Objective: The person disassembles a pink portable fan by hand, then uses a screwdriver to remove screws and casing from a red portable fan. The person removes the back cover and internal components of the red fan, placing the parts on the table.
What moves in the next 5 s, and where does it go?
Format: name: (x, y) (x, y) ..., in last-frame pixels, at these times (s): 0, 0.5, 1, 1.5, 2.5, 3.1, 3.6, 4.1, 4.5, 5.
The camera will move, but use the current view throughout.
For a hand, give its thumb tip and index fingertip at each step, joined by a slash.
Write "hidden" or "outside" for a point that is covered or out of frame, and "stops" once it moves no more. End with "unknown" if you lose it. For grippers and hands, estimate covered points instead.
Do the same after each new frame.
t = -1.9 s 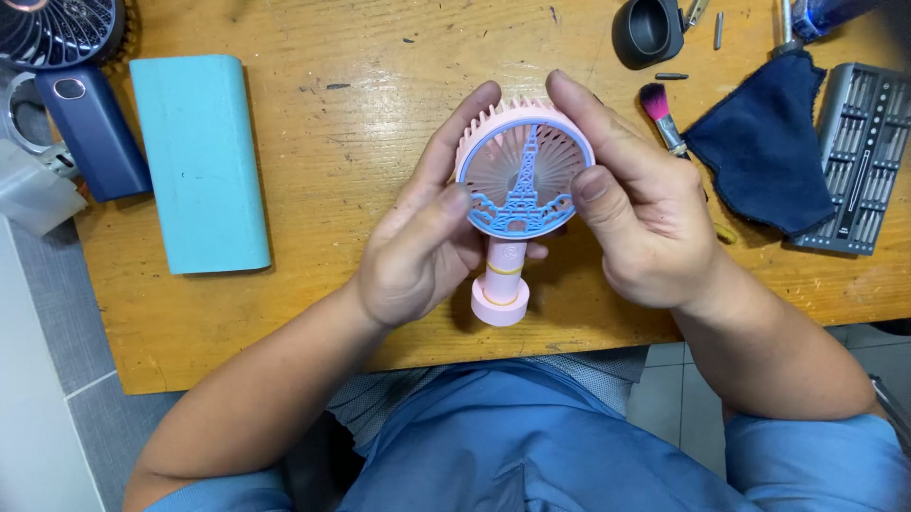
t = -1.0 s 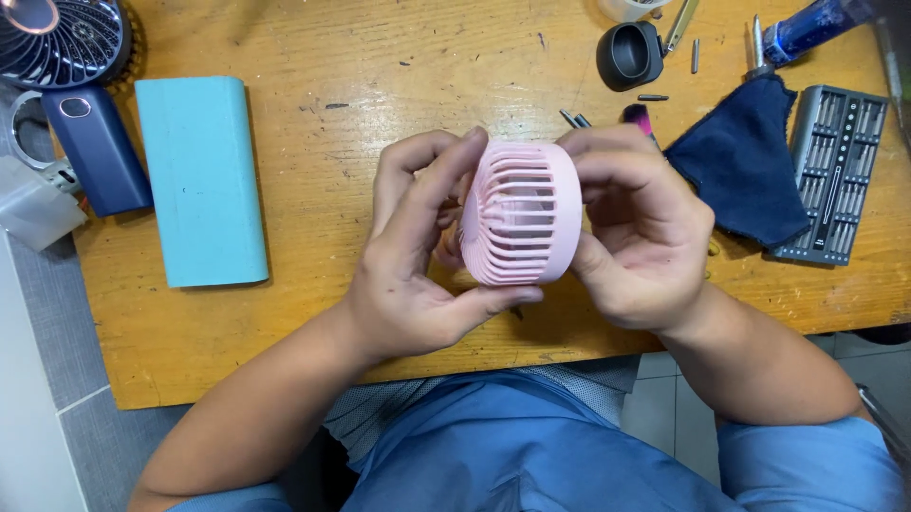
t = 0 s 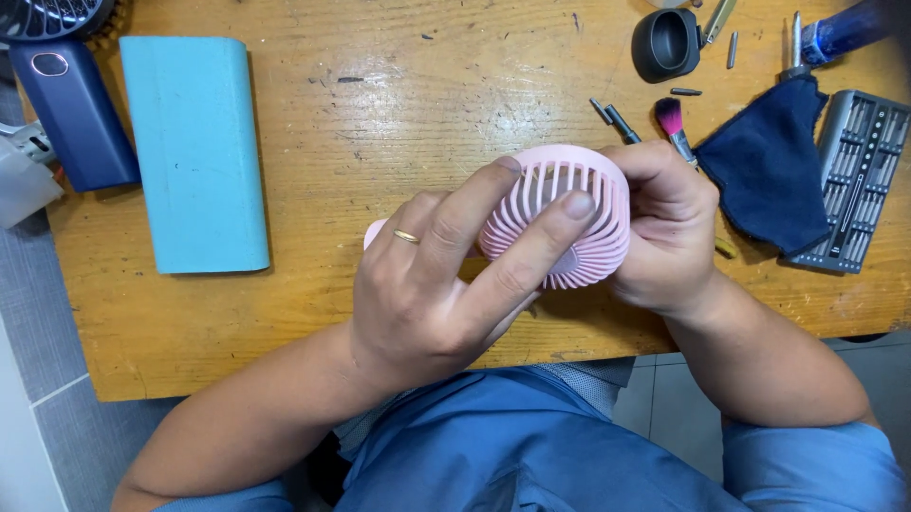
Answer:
pink portable fan: (527, 223) (518, 206) (553, 180) (562, 186) (554, 172) (572, 173) (470, 117) (522, 155) (545, 185) (560, 218)
left hand: (550, 220)/(580, 202) (540, 218)/(572, 180) (487, 248)/(305, 83) (437, 232)/(334, 78) (420, 201)/(346, 77) (529, 234)/(539, 184) (489, 192)/(509, 139) (513, 238)/(537, 209) (526, 276)/(554, 244) (537, 307)/(567, 271)
right hand: (568, 225)/(593, 183) (569, 290)/(586, 134) (617, 258)/(687, 121) (635, 261)/(698, 116) (647, 261)/(687, 93) (603, 220)/(686, 86) (599, 220)/(663, 100) (621, 214)/(686, 103) (638, 204)/(692, 95) (624, 213)/(684, 95)

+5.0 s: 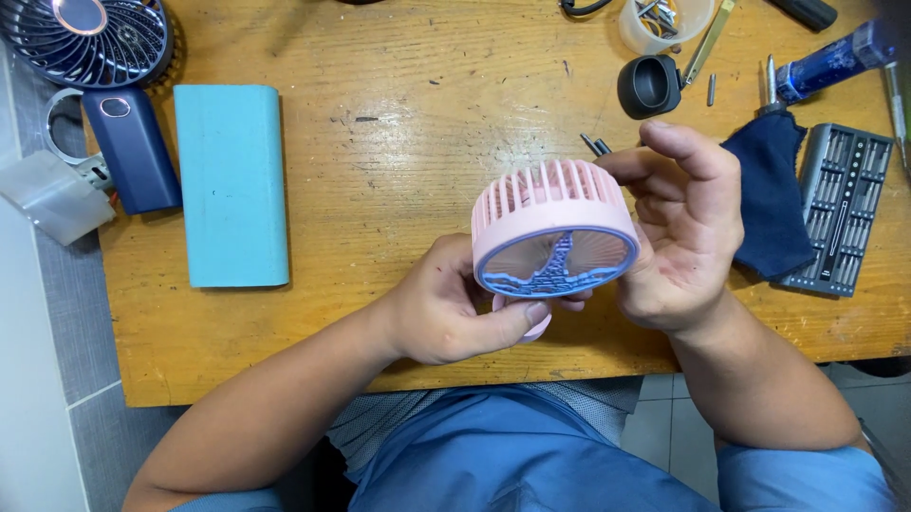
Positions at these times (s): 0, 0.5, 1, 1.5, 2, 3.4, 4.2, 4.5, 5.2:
pink portable fan: (551, 239) (543, 230) (579, 330) (583, 427) (586, 412) (549, 289) (553, 308) (565, 353) (564, 224)
left hand: (532, 320)/(558, 287) (526, 304)/(540, 294) (546, 409)/(560, 369) (532, 475)/(507, 444) (532, 460)/(514, 429) (538, 367)/(541, 351) (540, 382)/(525, 377) (542, 433)/(531, 404) (544, 269)/(545, 277)
right hand: (608, 234)/(655, 131) (623, 222)/(625, 139) (641, 380)/(625, 244) (612, 413)/(623, 353) (600, 394)/(613, 331) (594, 339)/(608, 220) (594, 359)/(609, 237) (587, 391)/(614, 279) (610, 180)/(571, 168)

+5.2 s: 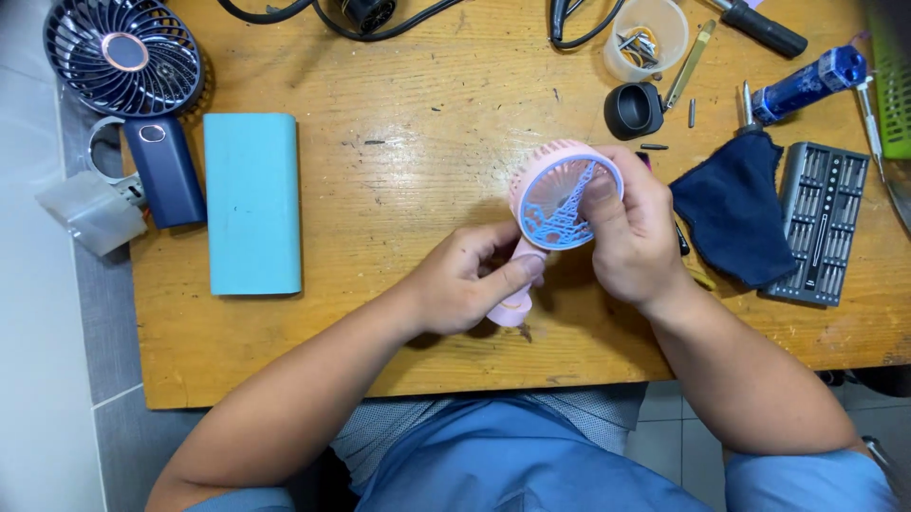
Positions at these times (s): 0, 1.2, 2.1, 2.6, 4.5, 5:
pink portable fan: (552, 220) (134, 18) outside stops
left hand: (535, 264)/(537, 273) outside outside (517, 226)/(527, 214) unknown
right hand: (592, 178)/(560, 173) (545, 216)/(574, 142) (557, 186)/(557, 141) (632, 183)/(636, 138) outside unknown

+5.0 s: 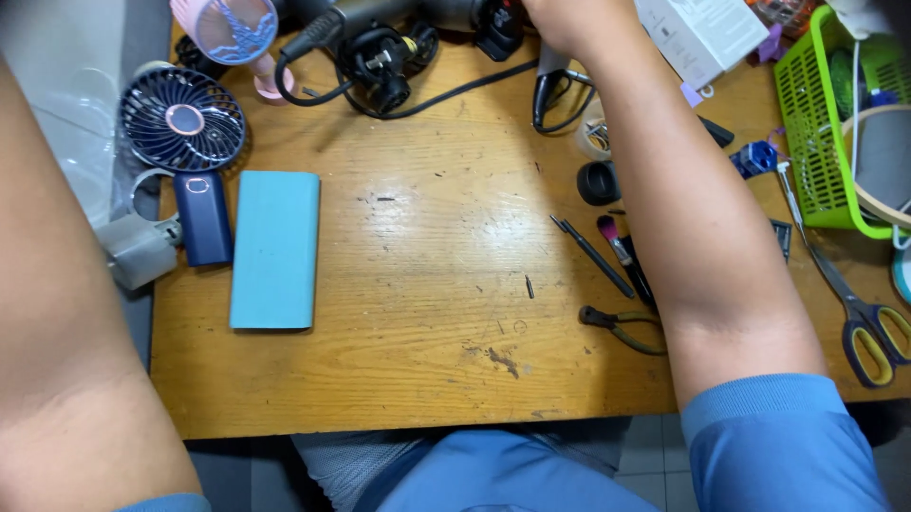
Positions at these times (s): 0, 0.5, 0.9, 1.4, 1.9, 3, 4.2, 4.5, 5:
red and black portable fan: (565, 44) (603, 136) (594, 276) (603, 313) (606, 316) (564, 331) (559, 331) (561, 330) (547, 331)
black fan stand base: (536, 116) (543, 175) (505, 307) (510, 333) (505, 337) (498, 319) stops

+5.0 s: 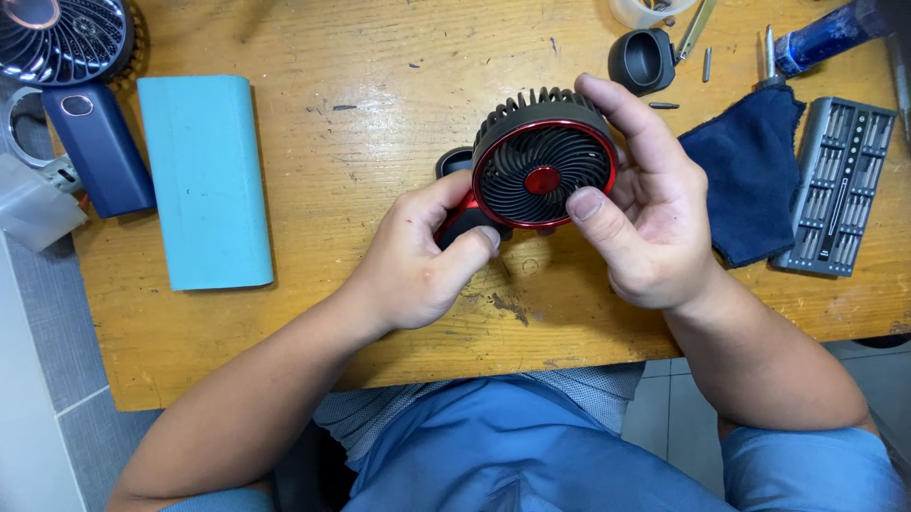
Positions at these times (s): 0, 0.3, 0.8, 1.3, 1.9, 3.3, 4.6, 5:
red and black portable fan: (527, 174) (528, 173) (460, 93) (438, 102) (426, 104) (407, 133) (397, 142) (449, 134)
left hand: (480, 239)/(511, 208) (483, 239)/(507, 211) (461, 184)/(465, 106) (482, 192)/(481, 135) (478, 188)/(471, 126) (412, 160)/(476, 131) (486, 208)/(483, 139) (524, 234)/(491, 184)
right hand: (575, 198)/(591, 85) (575, 197)/(596, 83) (547, 203)/(551, 176) (639, 152)/(648, 128) (545, 226)/(556, 215) (556, 217)/(564, 199) (558, 206)/(571, 200) (568, 228)/(567, 204)

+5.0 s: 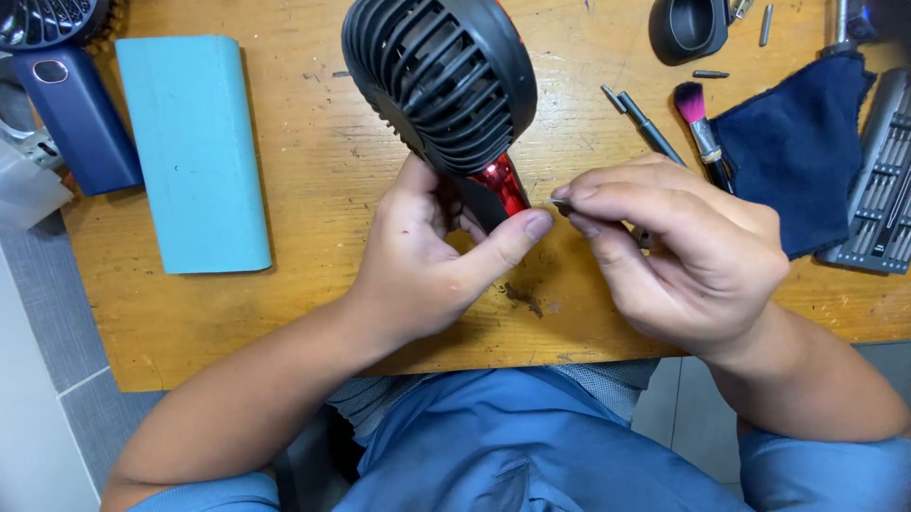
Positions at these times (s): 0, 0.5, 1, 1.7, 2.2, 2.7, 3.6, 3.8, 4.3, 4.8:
red and black portable fan: (453, 111) (487, 121) (523, 128) (502, 119) (497, 115) (487, 117) (493, 115) (496, 113) (505, 112) (544, 100)
small metal screwdriver bit: (562, 205) (555, 209) (557, 204) (562, 208) (577, 198) (566, 222) (568, 210) (567, 207) (563, 210) (590, 208)
left hand: (533, 226)/(498, 169) (547, 258)/(508, 174) (549, 248)/(491, 193) (540, 245)/(512, 174) (518, 240)/(517, 175) (507, 230)/(510, 161) (520, 229)/(508, 136) (521, 227)/(508, 135) (522, 224)/(514, 140) (485, 189)/(535, 136)
right hand: (582, 219)/(583, 195) (563, 227)/(570, 206) (569, 220)/(565, 212) (558, 230)/(567, 203) (561, 210)/(587, 197) (556, 236)/(579, 217) (557, 217)/(577, 211) (558, 212)/(577, 209) (564, 216)/(581, 209) (588, 205)/(612, 195)

